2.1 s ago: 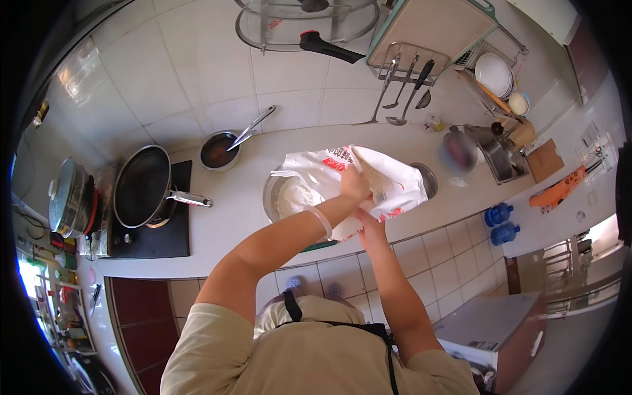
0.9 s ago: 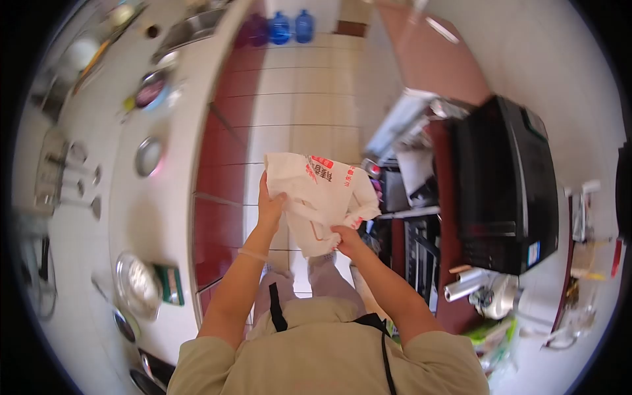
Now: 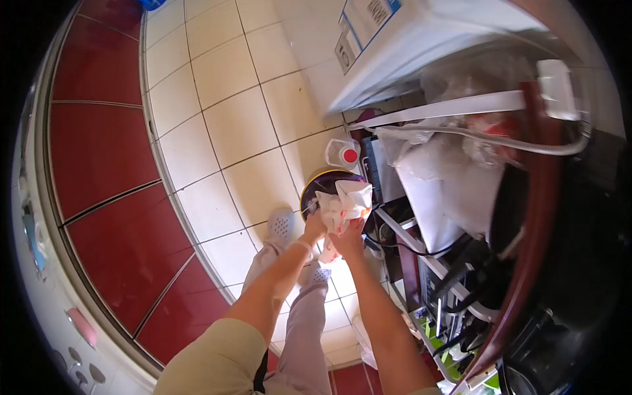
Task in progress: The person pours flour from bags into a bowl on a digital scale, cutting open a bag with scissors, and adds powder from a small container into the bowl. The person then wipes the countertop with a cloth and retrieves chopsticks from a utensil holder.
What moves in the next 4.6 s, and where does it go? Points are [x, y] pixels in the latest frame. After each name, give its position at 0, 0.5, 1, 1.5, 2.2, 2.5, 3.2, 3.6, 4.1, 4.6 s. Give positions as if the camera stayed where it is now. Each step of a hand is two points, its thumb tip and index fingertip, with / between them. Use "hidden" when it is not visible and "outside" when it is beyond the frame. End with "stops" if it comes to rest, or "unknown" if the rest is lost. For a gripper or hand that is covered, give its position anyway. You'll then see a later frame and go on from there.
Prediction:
empty white flour bag with red print: [343, 207] [341, 203] [342, 200] [332, 197] [329, 207] stops
purple trash bin liner: [328, 185] [328, 185] [328, 185] [328, 185] [326, 206] [324, 208] [328, 216] stops
left hand: [325, 222]/[324, 211] [310, 197]/[310, 194] [313, 195]/[313, 192] [296, 199]/[297, 198] [298, 194]/[294, 192] [285, 192]/[281, 191] [279, 276]/[278, 246] [105, 193]/[110, 175] unknown
right hand: [331, 234]/[357, 217] [343, 224]/[348, 225] [336, 221]/[341, 219] [322, 205]/[327, 201] [348, 183]/[348, 182] [357, 178]/[358, 180] [333, 264]/[333, 258] [126, 254]/[125, 181] unknown

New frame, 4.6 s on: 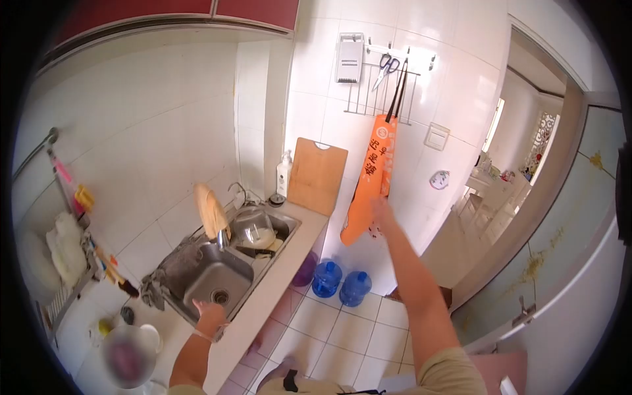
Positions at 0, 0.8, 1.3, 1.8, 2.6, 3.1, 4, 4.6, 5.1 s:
blue-handled scissors: [384, 70] [445, 193] outside hidden hidden hidden hidden hidden hidden
left hand: [225, 321]/[218, 314] [285, 359]/[275, 360] outside unknown
right hand: [372, 196]/[373, 197] [359, 74]/[355, 73] outside unknown

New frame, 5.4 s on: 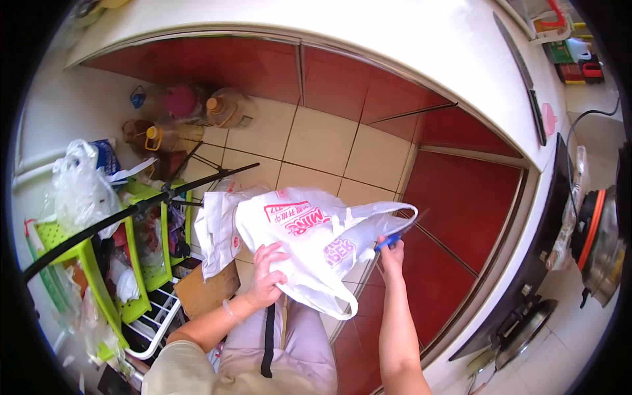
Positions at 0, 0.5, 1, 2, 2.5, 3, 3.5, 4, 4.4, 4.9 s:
blue-handled scissors: [393, 237] [322, 346] outside [248, 364] [266, 356] [284, 303] [291, 238] [286, 225] [283, 188] [267, 182]
white plastic shopping bag with red logo: [308, 242] [257, 323] [245, 390] [243, 327] [231, 331] [238, 321] [247, 310] stops
full white flour bag with red print: [223, 227] [223, 227] [223, 227] [223, 227] [223, 227] [232, 212] [246, 219] [257, 234] [250, 213] [245, 216]
left hand: [288, 281]/[283, 282] [232, 361]/[221, 355] outside [242, 341]/[235, 343] [235, 339]/[234, 338] [211, 246]/[198, 234] [228, 210]/[226, 211] [255, 244]/[256, 243] [236, 206]/[234, 206] [232, 191]/[233, 186]
right hand: [376, 241]/[385, 241] [303, 356]/[303, 346] outside [253, 368]/[252, 365] [265, 363]/[272, 359] [275, 307]/[284, 306] [281, 244]/[298, 244] [271, 224]/[299, 230] [288, 204]/[297, 186] [285, 186]/[274, 169]

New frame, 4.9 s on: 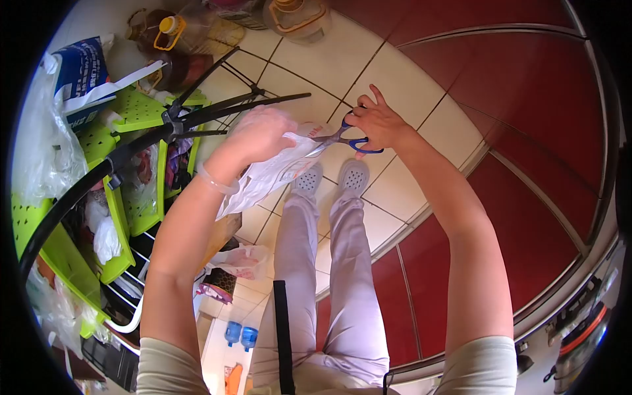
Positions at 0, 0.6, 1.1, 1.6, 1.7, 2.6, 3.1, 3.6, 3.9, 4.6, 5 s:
blue-handled scissors: [339, 137] [320, 141] [321, 136] [318, 137] [313, 140] [305, 137] [298, 144] [301, 159] [299, 172] [294, 179] [356, 216]
full white flour bag with red print: [279, 163] [274, 167] [288, 170] [268, 174] [269, 174] [268, 178] [267, 181] [265, 184] [273, 182] [277, 177] [293, 143]
white corner piece of flour bag: hidden hidden hidden hidden hidden hidden hidden [290, 138] [285, 142] [264, 159] [191, 240]
left hand: [289, 145]/[290, 134] [286, 144]/[282, 137] [294, 143]/[288, 135] [287, 136]/[287, 130] [288, 137]/[287, 131] [273, 135]/[271, 130] [275, 138]/[270, 134] [280, 149]/[273, 145] [278, 154]/[271, 154] [251, 159]/[250, 163] [165, 219]/[173, 214]
right hand: [363, 153]/[355, 123] [333, 150]/[336, 128] [334, 149]/[335, 124] [330, 153]/[337, 131] [325, 155]/[333, 133] [315, 150]/[317, 132] [305, 160]/[314, 136] [303, 168]/[314, 143] [295, 184]/[308, 153] [292, 195]/[308, 166] [346, 265]/[404, 226]

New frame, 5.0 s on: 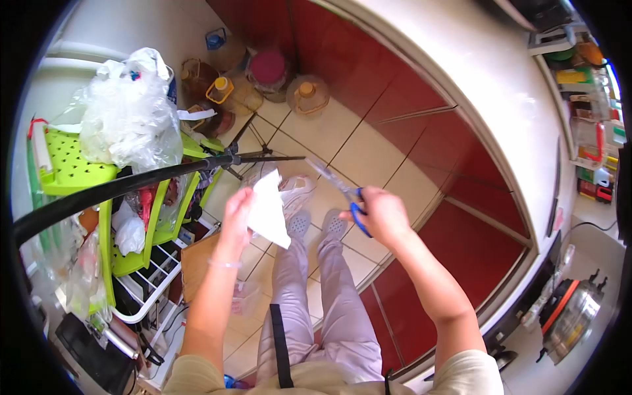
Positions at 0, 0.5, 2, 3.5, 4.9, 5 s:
blue-handled scissors: [348, 196] [248, 358] outside hidden hidden hidden
white corner piece of flour bag: [268, 208] [225, 358] hidden hidden hidden hidden
left hand: [256, 195]/[260, 194] [206, 359]/[215, 340] outside unknown
right hand: [344, 216]/[366, 201] [256, 365]/[250, 351] outside unknown

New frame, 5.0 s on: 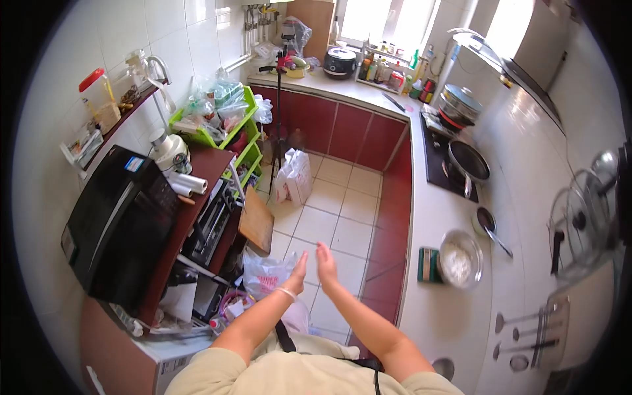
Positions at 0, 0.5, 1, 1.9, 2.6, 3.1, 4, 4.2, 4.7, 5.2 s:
full white flour bag with red print: [298, 182] [298, 182] [298, 180] [304, 194] [341, 173] [379, 197] [431, 331] [427, 330] [435, 329] [443, 321]
left hand: [305, 252]/[312, 252] [320, 168]/[313, 169] [298, 154]/[291, 154] [314, 166]/[312, 169] [365, 104]/[364, 106] [425, 92]/[423, 94] [438, 257]/[433, 268] [433, 259]/[429, 270] [439, 258]/[441, 269] [432, 254]/[445, 267]
right hand: [323, 251]/[318, 247] [373, 214]/[373, 220] [369, 174]/[369, 177] [350, 175]/[350, 178] [359, 147]/[364, 147] [388, 143]/[394, 148] [508, 213]/[520, 227] [510, 228]/[515, 237] [515, 238]/[514, 244] [515, 226]/[514, 232]

